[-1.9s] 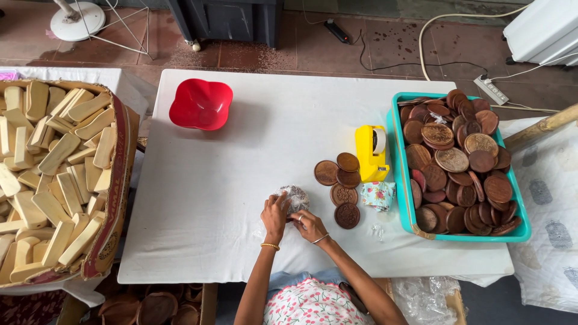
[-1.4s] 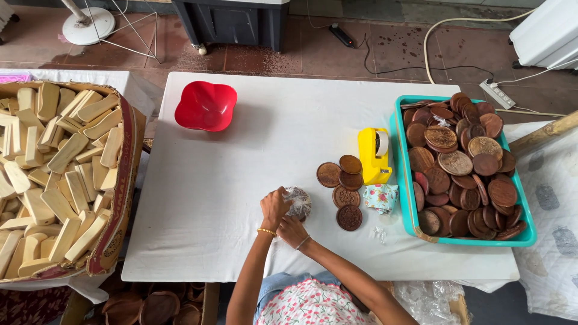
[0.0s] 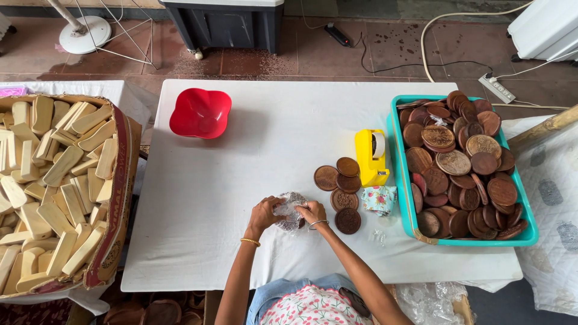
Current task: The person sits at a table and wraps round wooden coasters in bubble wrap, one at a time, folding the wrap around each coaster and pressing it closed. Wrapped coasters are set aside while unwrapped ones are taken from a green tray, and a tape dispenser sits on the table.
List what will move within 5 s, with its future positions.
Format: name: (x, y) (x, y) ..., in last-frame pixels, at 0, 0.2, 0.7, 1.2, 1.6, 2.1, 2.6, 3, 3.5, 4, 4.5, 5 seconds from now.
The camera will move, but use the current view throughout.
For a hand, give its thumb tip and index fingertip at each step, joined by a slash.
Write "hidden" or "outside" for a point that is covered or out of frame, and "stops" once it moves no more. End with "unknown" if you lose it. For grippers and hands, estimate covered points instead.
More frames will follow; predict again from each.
bubble-wrapped wooden coaster: (290, 211) (291, 212) (290, 215) (291, 219) (288, 217) (291, 226) stops
left hand: (289, 221)/(283, 202) (287, 210)/(284, 202) (285, 204)/(283, 202) (289, 204)/(283, 202) (286, 205)/(281, 194) (297, 200)/(292, 205) (278, 188)/(277, 185) (291, 220)/(287, 208) (296, 225)/(290, 208) stops
right hand: (295, 207)/(301, 215) (295, 208)/(301, 216) (288, 209)/(295, 200) (290, 205)/(298, 199) (288, 206)/(298, 192) (291, 221)/(304, 202) (293, 218)/(288, 209) (292, 219)/(288, 207) (295, 223)/(290, 207) (387, 155)/(392, 153) (378, 161)/(383, 167) (378, 161)/(379, 167)

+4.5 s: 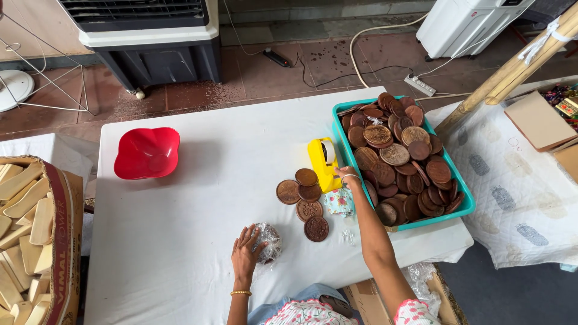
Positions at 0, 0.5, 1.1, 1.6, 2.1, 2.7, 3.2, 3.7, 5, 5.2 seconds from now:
strip of clear tape: hidden hidden hidden hidden (334, 179) (333, 182) (333, 184) (335, 187) (256, 224) (259, 223)
right hand: (334, 166)/(340, 171) (334, 166)/(336, 171) (334, 165)/(335, 167) (339, 155)/(335, 158) (338, 177)/(337, 183) (333, 185)/(335, 192) (333, 186)/(334, 190) (334, 188)/(334, 190) (259, 234)/(258, 223) (262, 233)/(259, 220)

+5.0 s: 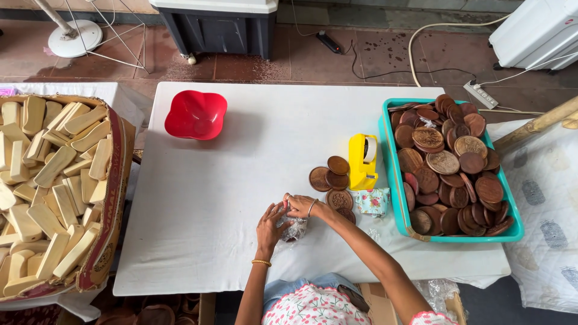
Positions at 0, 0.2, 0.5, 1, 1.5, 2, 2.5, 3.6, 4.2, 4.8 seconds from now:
bubble-wrapped wooden coaster: (291, 225) (292, 225) (290, 224) (290, 223) (289, 222) (285, 224) (283, 221) (291, 212) (290, 218) (292, 219)
strip of clear tape: (286, 204) (289, 204) (294, 203) (293, 207) (299, 212) (286, 216) (291, 223) hidden hidden hidden
left hand: (293, 224)/(286, 207) (295, 224)/(287, 207) (294, 225)/(287, 208) (294, 225)/(287, 208) (291, 221)/(281, 203) (265, 212)/(262, 212) (271, 222)/(261, 223) (291, 219)/(282, 201) (289, 213)/(281, 194) (292, 212)/(292, 199)
right hand: (288, 214)/(288, 203) (290, 213)/(289, 201) (293, 214)/(297, 201) (294, 207)/(301, 202) (304, 209)/(305, 207) (297, 215)/(302, 213) (308, 220)/(312, 221) (289, 223)/(302, 211) (290, 219)/(295, 204) (300, 210)/(297, 204)

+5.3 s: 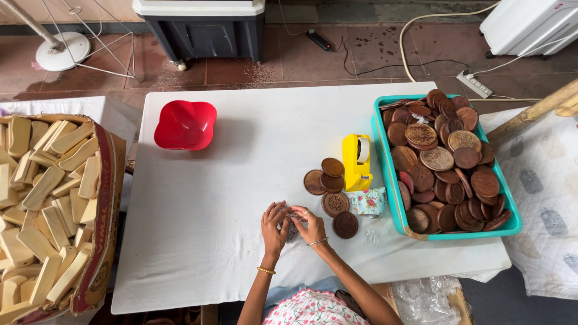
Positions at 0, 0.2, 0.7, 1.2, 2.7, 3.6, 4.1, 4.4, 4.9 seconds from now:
left hand: (288, 217)/(290, 208) (288, 217)/(291, 208) (292, 217)/(288, 209) (280, 218)/(275, 208) (296, 219)/(296, 209) stops
right hand: (293, 219)/(293, 205) (294, 218)/(295, 205) (294, 221)/(293, 207) (294, 221)/(292, 213) (298, 216)/(300, 205) (365, 169)/(369, 173) (371, 169)/(369, 172) (372, 174)/(368, 175) (367, 183)/(365, 189)

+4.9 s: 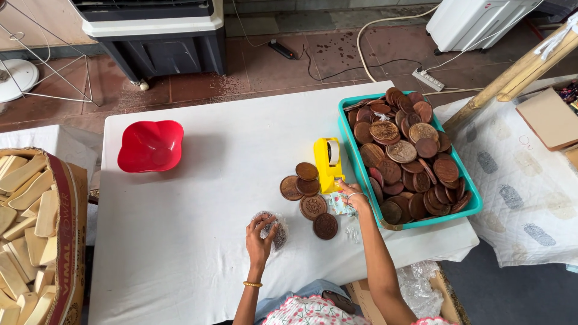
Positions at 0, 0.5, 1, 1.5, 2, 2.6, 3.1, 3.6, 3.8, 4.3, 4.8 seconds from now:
strip of clear tape: (337, 178) (336, 181) (339, 181) (339, 184) (301, 212) (284, 220) (282, 220) (290, 216) (292, 202) (289, 199) (283, 214)
right hand: (340, 179)/(340, 186) (338, 183)/(337, 187) (338, 181)/(341, 184) (341, 181)/(344, 183) (306, 206)/(305, 205) (280, 214)/(282, 220) (282, 220)/(288, 220) (293, 211)/(294, 208) (298, 202)/(297, 198) (287, 202)/(285, 194) (282, 209)/(281, 208)

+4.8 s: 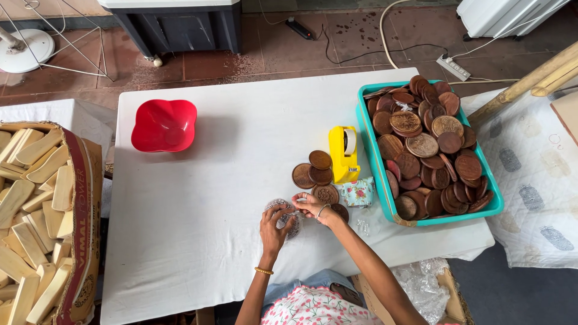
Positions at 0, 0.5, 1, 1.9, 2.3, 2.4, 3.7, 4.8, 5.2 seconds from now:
bubble-wrapped wooden coaster: (282, 218) (282, 219) (284, 221) (284, 222) (283, 221) (282, 222) (261, 224) (269, 219) (279, 219)
left hand: (295, 219)/(291, 211) (295, 219)/(292, 211) (297, 220)/(293, 211) (297, 221)/(295, 213) (292, 220)/(288, 212) (290, 220)/(287, 212) (239, 232)/(242, 220) (266, 228)/(250, 211) (258, 222)/(267, 217)
right hand: (293, 201)/(292, 200) (294, 206)/(296, 204) (299, 213)/(300, 210) (304, 227)/(309, 224) (293, 208)/(292, 215) (293, 208)/(292, 215) (277, 225)/(283, 221) (279, 230)/(279, 217) (288, 228)/(289, 210)

